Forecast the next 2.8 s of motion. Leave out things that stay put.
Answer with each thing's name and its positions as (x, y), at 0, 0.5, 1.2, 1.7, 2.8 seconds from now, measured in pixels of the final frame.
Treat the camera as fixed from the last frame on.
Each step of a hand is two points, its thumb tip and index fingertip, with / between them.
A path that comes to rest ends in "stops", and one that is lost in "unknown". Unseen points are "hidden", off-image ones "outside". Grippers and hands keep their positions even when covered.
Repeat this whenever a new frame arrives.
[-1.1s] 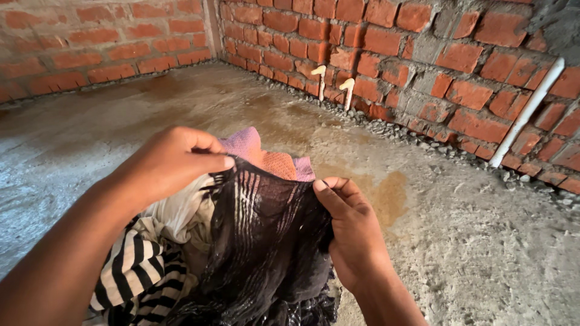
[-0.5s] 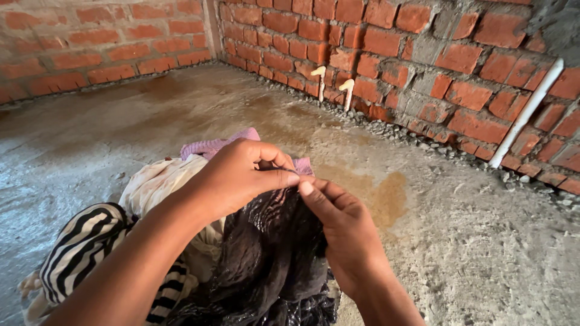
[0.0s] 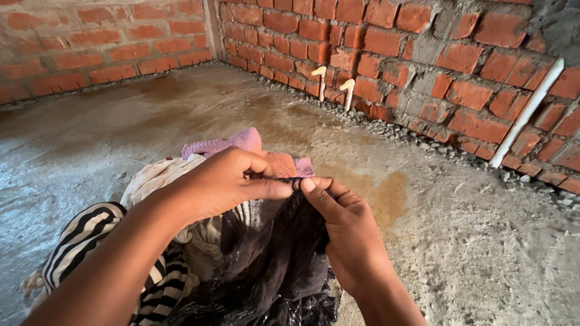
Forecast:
black sheer cloth with silver stripes: (272, 249) (275, 237) (276, 247) (285, 248) (267, 234)
left hand: (288, 192)/(278, 194) (237, 170)/(239, 170) (303, 179)/(299, 170) (272, 239)/(273, 223) (229, 152)/(225, 155)
right hand: (310, 185)/(298, 188) (325, 178)/(315, 184) (300, 184)/(293, 191) (326, 178)/(317, 182) (321, 184)/(324, 167)

